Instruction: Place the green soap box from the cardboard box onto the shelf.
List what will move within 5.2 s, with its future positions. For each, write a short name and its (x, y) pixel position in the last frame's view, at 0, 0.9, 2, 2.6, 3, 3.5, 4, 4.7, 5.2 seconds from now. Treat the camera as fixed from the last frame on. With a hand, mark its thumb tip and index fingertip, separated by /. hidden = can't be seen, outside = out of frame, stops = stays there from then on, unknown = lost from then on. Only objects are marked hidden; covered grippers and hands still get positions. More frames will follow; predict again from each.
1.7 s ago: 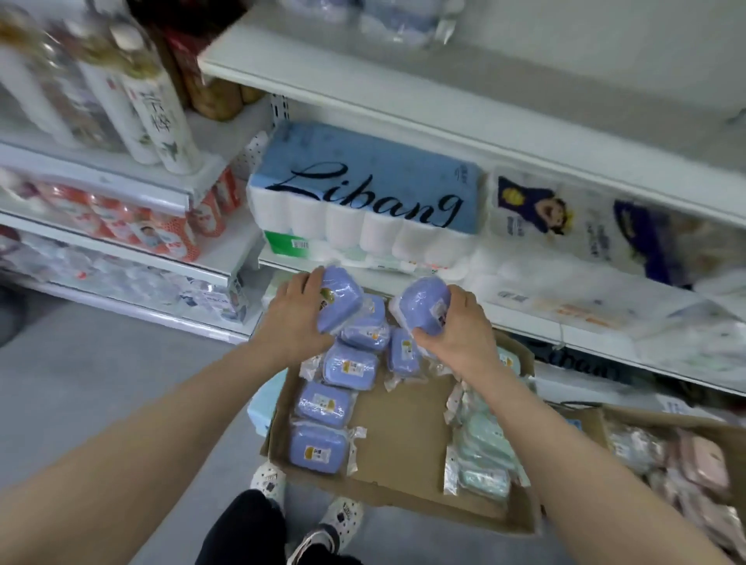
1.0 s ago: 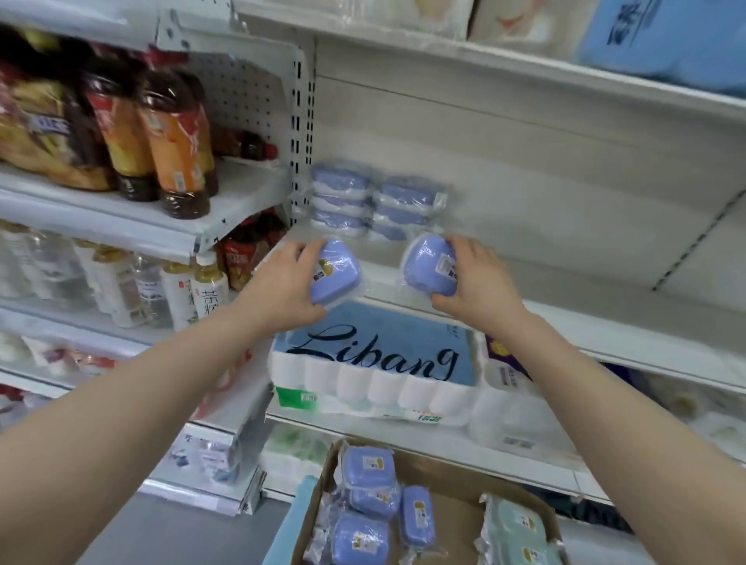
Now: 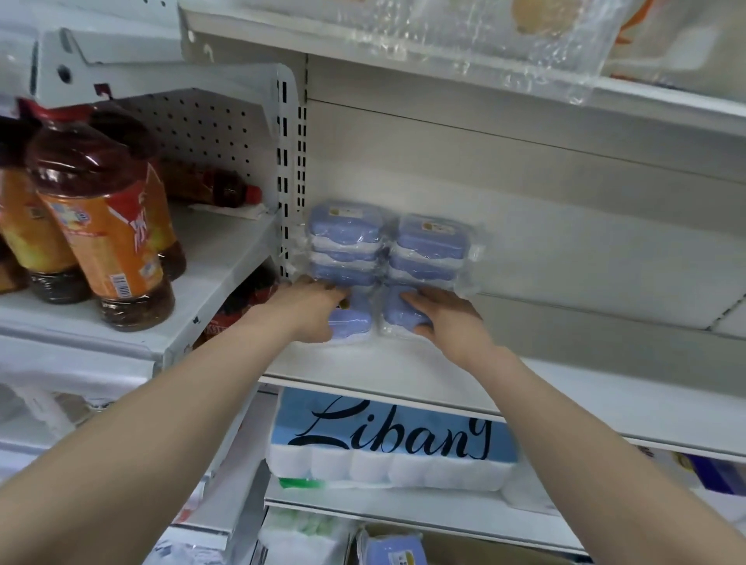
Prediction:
left hand: (329, 324)/(346, 298) (327, 322)/(358, 300) outside outside outside outside outside outside outside
right hand: (416, 328)/(407, 300) (422, 329)/(414, 298) outside outside outside outside outside outside outside

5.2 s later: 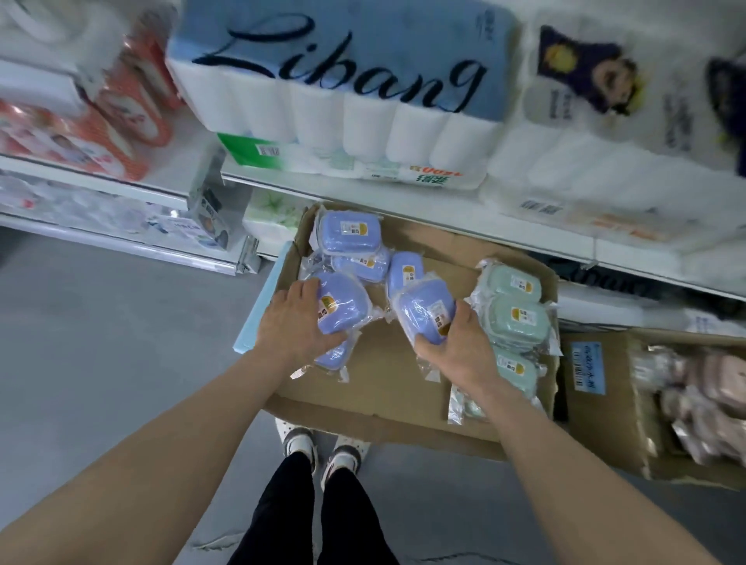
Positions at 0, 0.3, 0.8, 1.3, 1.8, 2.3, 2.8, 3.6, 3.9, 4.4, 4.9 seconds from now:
wrapped blue soap box: (340, 303) (322, 267) (242, 86) outside outside outside outside outside stops
wrapped blue soap box: (425, 310) (441, 272) (471, 81) outside outside outside outside outside stops
left hand: (347, 331)/(320, 285) (336, 305)/(293, 244) (283, 165)/(183, 62) outside outside outside outside outside outside (307, 281)/(311, 252) (284, 379)/(306, 345)
right hand: (418, 337)/(449, 316) (432, 306)/(469, 266) (454, 154)/(502, 84) outside outside outside outside outside outside (432, 286)/(426, 243) (408, 346)/(403, 315)

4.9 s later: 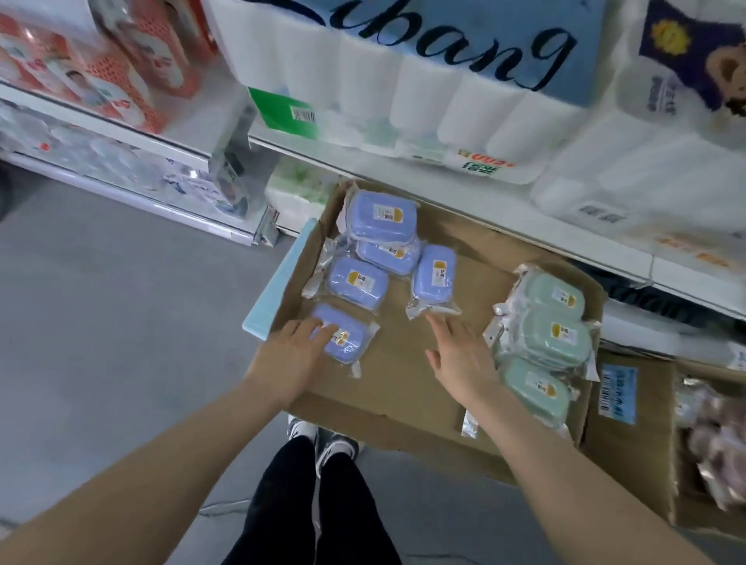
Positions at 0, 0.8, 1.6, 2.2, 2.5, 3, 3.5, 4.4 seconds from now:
wrapped blue soap box: (339, 333) (351, 336) (349, 344) (362, 342) (360, 340) (349, 274) outside hidden
wrapped blue soap box: (436, 274) (428, 322) (424, 344) (420, 347) (440, 339) (491, 274) outside hidden
left hand: (295, 372)/(322, 338) (319, 362)/(353, 327) (326, 359)/(369, 340) (369, 366)/(362, 312) (363, 368)/(343, 307) (345, 319)/(324, 222) (276, 24)/outside unknown
right hand: (432, 354)/(430, 318) (419, 356)/(413, 338) (417, 371)/(442, 324) (408, 367)/(442, 331) (426, 360)/(469, 324) (476, 311)/(548, 240) (573, 90)/outside unknown

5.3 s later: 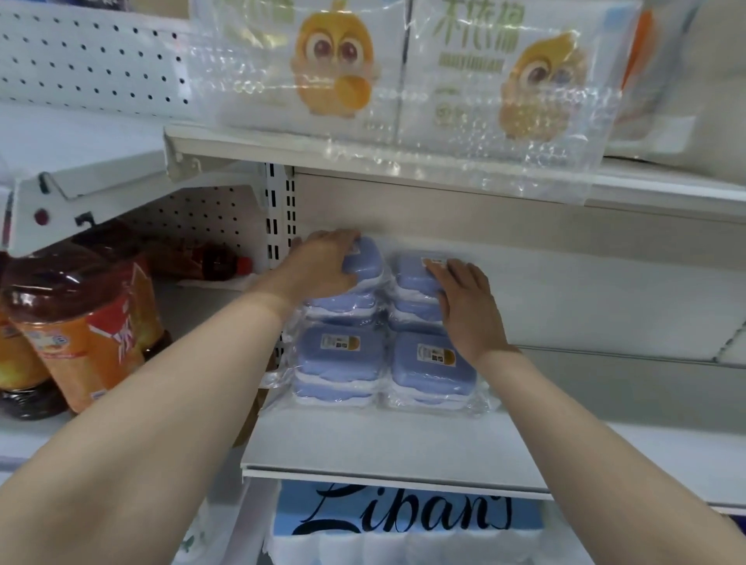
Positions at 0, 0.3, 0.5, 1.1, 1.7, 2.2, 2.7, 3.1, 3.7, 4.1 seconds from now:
left hand: (351, 274)/(356, 235) (330, 279)/(372, 254) (328, 284)/(373, 252) (376, 305)/(391, 275) (497, 485)/(499, 435) outside outside outside outside outside
right hand: (444, 294)/(434, 266) (438, 298)/(432, 265) (440, 298)/(433, 262) (454, 308)/(448, 266) (590, 487)/(588, 430) outside outside outside outside outside

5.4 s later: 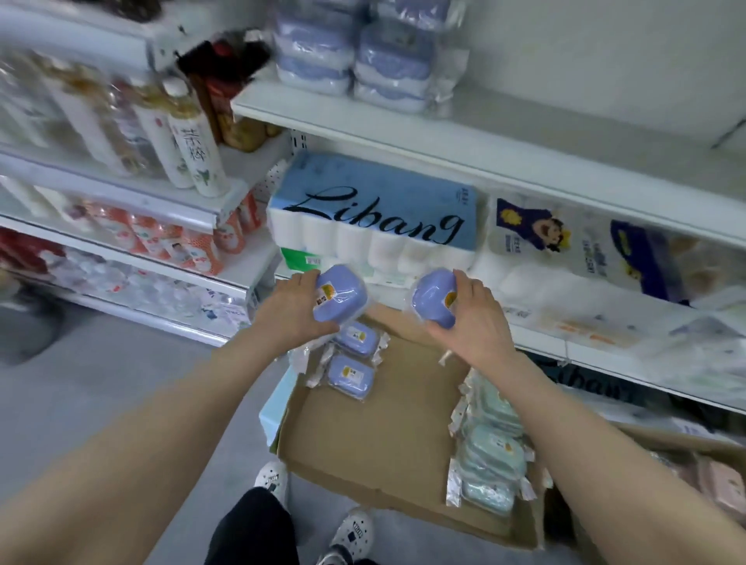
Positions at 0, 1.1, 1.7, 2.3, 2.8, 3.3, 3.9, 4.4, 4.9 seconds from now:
wrapped blue soap box: (435, 297) (388, 2) (395, 9) (396, 9) (393, 6) (398, 19) stops
wrapped blue soap box: (339, 292) (299, 5) outside outside outside outside stops
left hand: (339, 328)/(317, 276) (281, 30)/outside (322, 36)/outside (314, 47)/outside (317, 40)/outside (331, 41)/outside (348, 229)/(363, 204) (323, 379)/(343, 355) (320, 411)/(342, 380)
right hand: (429, 323)/(454, 281) (391, 13)/outside (387, 88)/(403, 4) (397, 71)/outside (390, 50)/outside (409, 62)/(427, 2) (431, 249)/(435, 210) (403, 372)/(406, 345) (355, 342)/(358, 315)

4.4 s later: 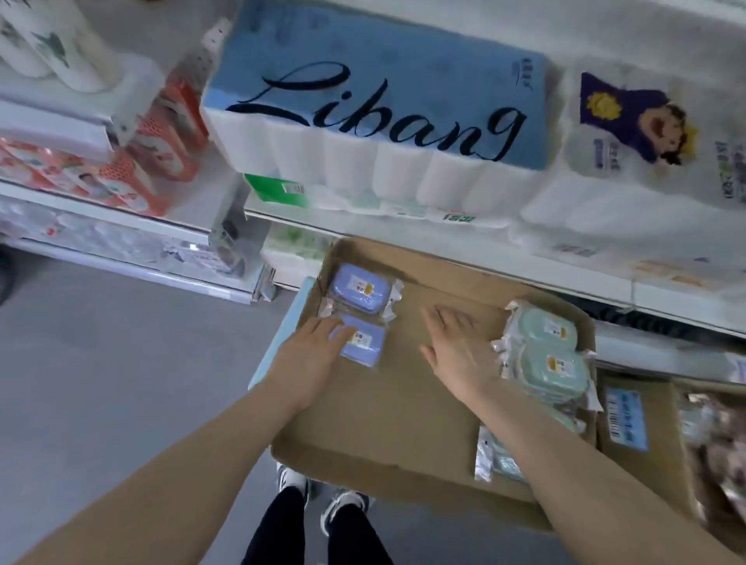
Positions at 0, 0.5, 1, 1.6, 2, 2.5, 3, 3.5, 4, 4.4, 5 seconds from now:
wrapped blue soap box: (357, 339) (357, 340) (359, 341) (366, 348) (369, 348) (324, 269) outside hidden outside outside outside
wrapped blue soap box: (360, 288) (353, 285) (423, 333) (427, 354) (452, 357) (495, 286) outside hidden hidden hidden outside
left hand: (319, 370)/(344, 336) (321, 390)/(346, 351) (326, 372)/(362, 326) (362, 367)/(360, 322) (368, 379)/(348, 324) (341, 330)/(285, 227) outside unknown
right hand: (428, 355)/(431, 317) (360, 301)/(361, 266) (425, 365)/(442, 328) (418, 373)/(451, 335) (436, 378)/(483, 334) (463, 322)/(542, 223) unknown

